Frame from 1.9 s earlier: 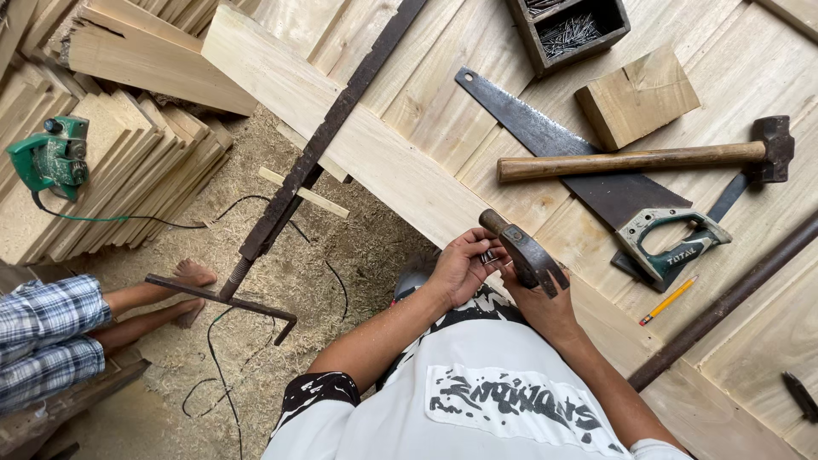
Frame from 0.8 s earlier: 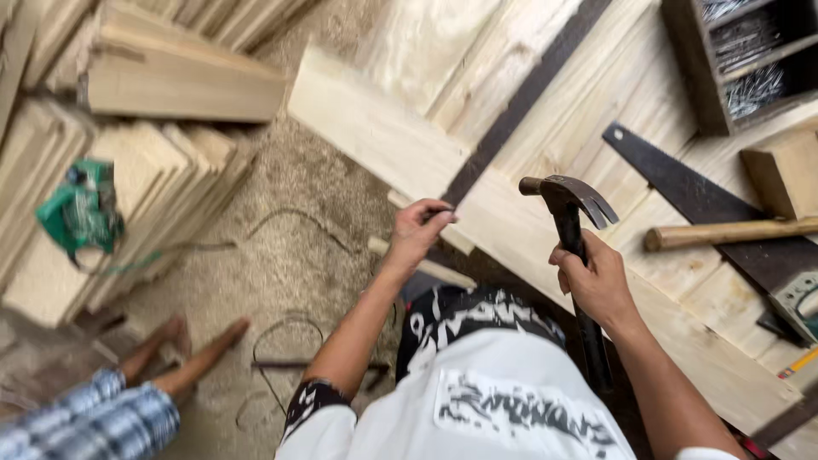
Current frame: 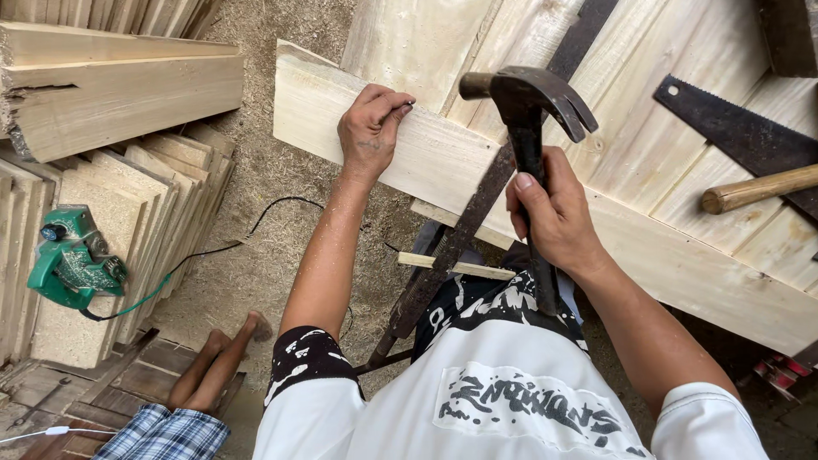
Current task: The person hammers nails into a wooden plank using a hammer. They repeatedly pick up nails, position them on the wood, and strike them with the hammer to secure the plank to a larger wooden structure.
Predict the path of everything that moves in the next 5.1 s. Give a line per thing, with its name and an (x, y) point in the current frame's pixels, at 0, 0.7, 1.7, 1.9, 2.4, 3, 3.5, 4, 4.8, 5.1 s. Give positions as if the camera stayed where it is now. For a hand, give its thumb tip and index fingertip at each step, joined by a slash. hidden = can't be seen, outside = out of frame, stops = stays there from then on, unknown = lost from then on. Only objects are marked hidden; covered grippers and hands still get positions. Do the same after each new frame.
claw hammer with black handle: (525, 138) (503, 125) (493, 137) (498, 131) (504, 131) (466, 135) (493, 127) (529, 137) (468, 142) (468, 146)
handful of small nails: (404, 107) (417, 109) (417, 110) (418, 108) (418, 109) (389, 117) (365, 123) (354, 110) (350, 130) (363, 167)
left hand: (408, 106)/(411, 102) (417, 110)/(420, 105) (415, 109)/(419, 106) (415, 108)/(419, 104) (414, 105)/(419, 102) (415, 105)/(413, 101) (381, 110)/(381, 104) (360, 119)/(367, 102) (348, 112)/(347, 96) (350, 155)/(342, 144)
right hand: (520, 173)/(519, 169) (493, 163)/(494, 153) (489, 172)/(499, 135) (493, 168)/(503, 131) (494, 165)/(494, 139) (466, 163)/(474, 158) (482, 159)/(486, 154) (498, 182)/(500, 165) (460, 169)/(472, 160) (451, 187)/(468, 184)

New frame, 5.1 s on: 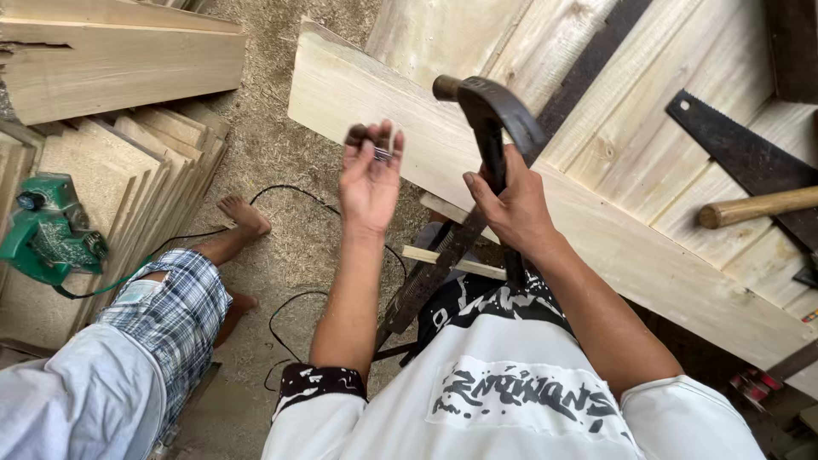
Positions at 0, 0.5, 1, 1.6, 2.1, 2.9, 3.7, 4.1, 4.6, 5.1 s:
claw hammer with black handle: (489, 138) (457, 132) (463, 110) (466, 90) (491, 79) (463, 90) (452, 92) (491, 77) (456, 85) (432, 86)
handful of small nails: (381, 152) (424, 169) (393, 162) (413, 142) (381, 64) (386, 64) (386, 72) (314, 107) hidden hidden
left hand: (369, 138)/(361, 126) (409, 160)/(403, 144) (405, 154)/(407, 144) (422, 141)/(427, 140) (381, 65)/(387, 61) (381, 64)/(387, 58) (383, 68)/(388, 63) (331, 82)/(331, 75) (335, 74)/(335, 71) (338, 82)/(337, 79)
right hand: (469, 179)/(486, 176) (435, 172)/(454, 153) (439, 158)/(458, 138) (438, 135)/(461, 121) (464, 117)/(486, 122) (456, 118)/(466, 124) (445, 122)/(453, 110) (472, 125)/(472, 120) (451, 126)/(454, 110) (427, 109)/(447, 116)

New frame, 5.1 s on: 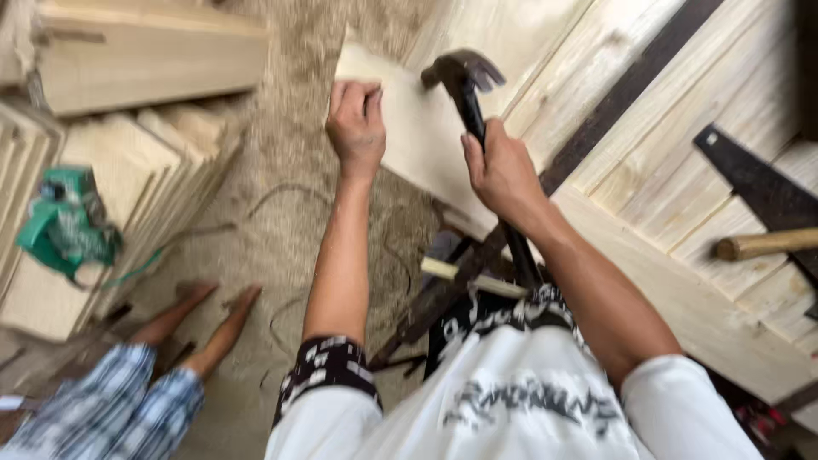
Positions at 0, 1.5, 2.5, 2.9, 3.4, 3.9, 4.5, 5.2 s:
claw hammer with black handle: (470, 112) (525, 137) (518, 143) (552, 136) (544, 126) (521, 136) (497, 141) (576, 122)
handful of small nails: hidden (428, 160) (469, 199) (432, 111) (448, 102) (446, 108) hidden hidden
left hand: (377, 101)/(376, 99) (423, 154)/(423, 133) (483, 193)/(487, 188) (441, 110)/(445, 106) (446, 101)/(451, 98) (445, 106)/(449, 104) (443, 107)/(450, 103) (427, 108)/(426, 108)
right hand: (464, 135)/(482, 141) (484, 183)/(506, 156) (496, 185)/(513, 177) (515, 174)/(538, 177) (529, 160)/(531, 164) (513, 169)/(520, 143) (490, 164)/(503, 171) (553, 162)/(545, 156)

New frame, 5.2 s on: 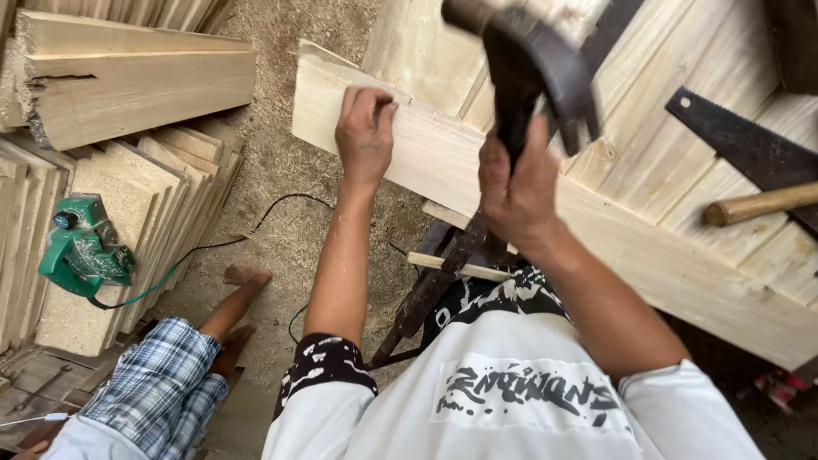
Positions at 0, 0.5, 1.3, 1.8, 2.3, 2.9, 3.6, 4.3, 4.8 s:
claw hammer with black handle: (516, 100) (455, 122) (445, 135) (435, 169) (517, 165) (499, 145) (467, 102) (442, 114) (457, 111)
handful of small nails: hidden hidden (336, 187) (347, 188) (363, 113) (384, 102) (391, 88) hidden hidden
left hand: (391, 103)/(390, 103) (375, 128)/(368, 128) (327, 177)/(323, 166) (344, 175)/(347, 169) (386, 106)/(381, 102) (394, 102)/(392, 100) (395, 90)/(394, 88) (378, 128)/(369, 131) (376, 138)/(366, 145)
right hand: (498, 141)/(494, 137) (450, 148)/(460, 140) (439, 161)/(450, 158) (440, 183)/(451, 184) (504, 189)/(517, 201) (490, 177)/(492, 172) (456, 141)/(457, 134) (443, 133)/(455, 140) (453, 145)/(461, 134)

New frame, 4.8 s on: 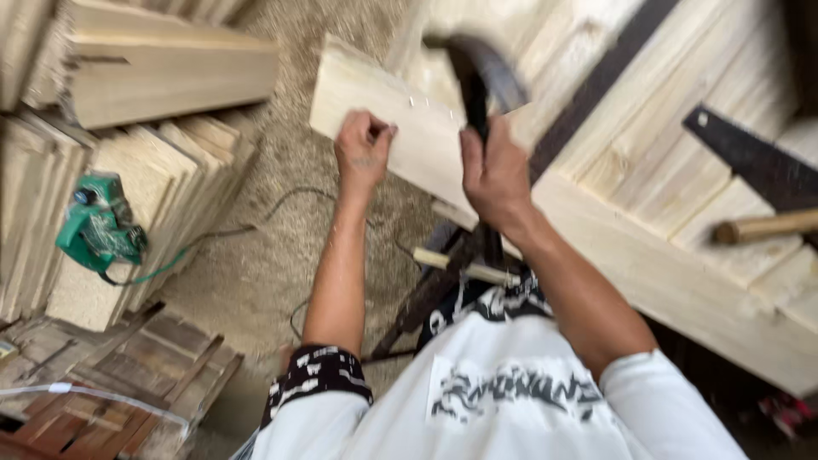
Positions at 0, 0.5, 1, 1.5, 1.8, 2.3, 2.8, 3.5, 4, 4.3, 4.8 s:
claw hammer with black handle: (477, 102) (494, 104) (440, 135) (572, 167) (558, 178) (544, 164) (474, 132) (551, 97) (596, 101) (496, 108) (514, 124)
handful of small nails: hidden (358, 132) (340, 164) (393, 143) (423, 112) (434, 108) hidden hidden hidden hidden hidden
left hand: (393, 127)/(383, 133) (371, 139)/(369, 128) (343, 166)/(335, 148) (400, 141)/(405, 131) (425, 116)/(432, 104) (435, 111)/(440, 106) (437, 105)/(438, 98) (412, 126)/(414, 121) (413, 133)/(413, 133) (407, 129)/(406, 130) (411, 134)/(409, 136)
right hand: (470, 137)/(479, 127) (475, 144)/(482, 139) (443, 164)/(454, 171) (558, 191)/(567, 209) (547, 205)/(558, 220) (534, 193)/(538, 200) (474, 163)/(486, 167) (538, 146)/(537, 144) (564, 145)/(558, 100) (493, 151)/(494, 160) (494, 157)/(492, 164)

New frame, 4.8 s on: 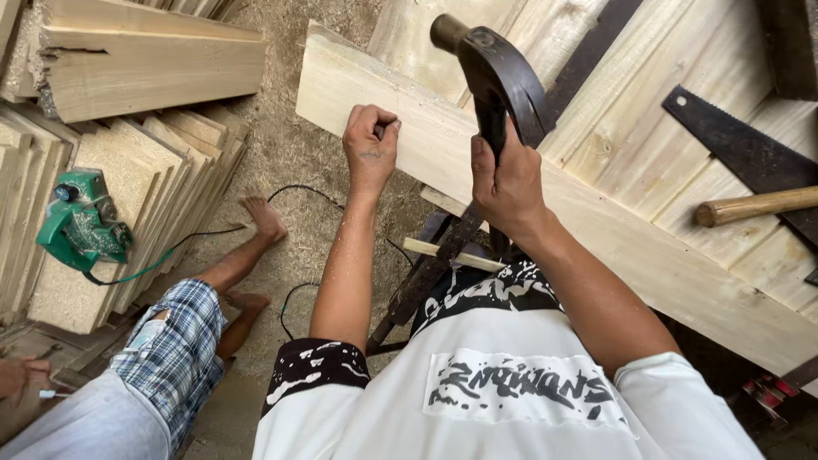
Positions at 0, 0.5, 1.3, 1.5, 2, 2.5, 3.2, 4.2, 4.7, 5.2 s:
claw hammer with black handle: (493, 105) (519, 231) (601, 237) (603, 228) (593, 234) (598, 233) (398, 313) (382, 302) (322, 210) (362, 100)
long metal bar clamp with crank handle: (409, 295) (409, 295) (405, 299) (405, 286) (407, 283) (408, 271) (401, 292) (406, 287) (396, 288) (396, 288)
left hand: (395, 121)/(393, 124) (393, 127)/(391, 125) (348, 352)/(348, 350) (335, 368)/(325, 364) (349, 338)/(349, 336) (355, 327)/(355, 328) (359, 350)/(360, 338) (219, 211)/(218, 206) (185, 41)/(183, 44) outside
right hand: (475, 137)/(474, 146) (529, 241)/(538, 232) (597, 254)/(613, 253) (591, 243)/(610, 246) (579, 241)/(608, 246) (586, 246)/(598, 251) (390, 317)/(400, 312) (373, 307)/(386, 306) (305, 220)/(313, 228) (338, 85)/(346, 114)

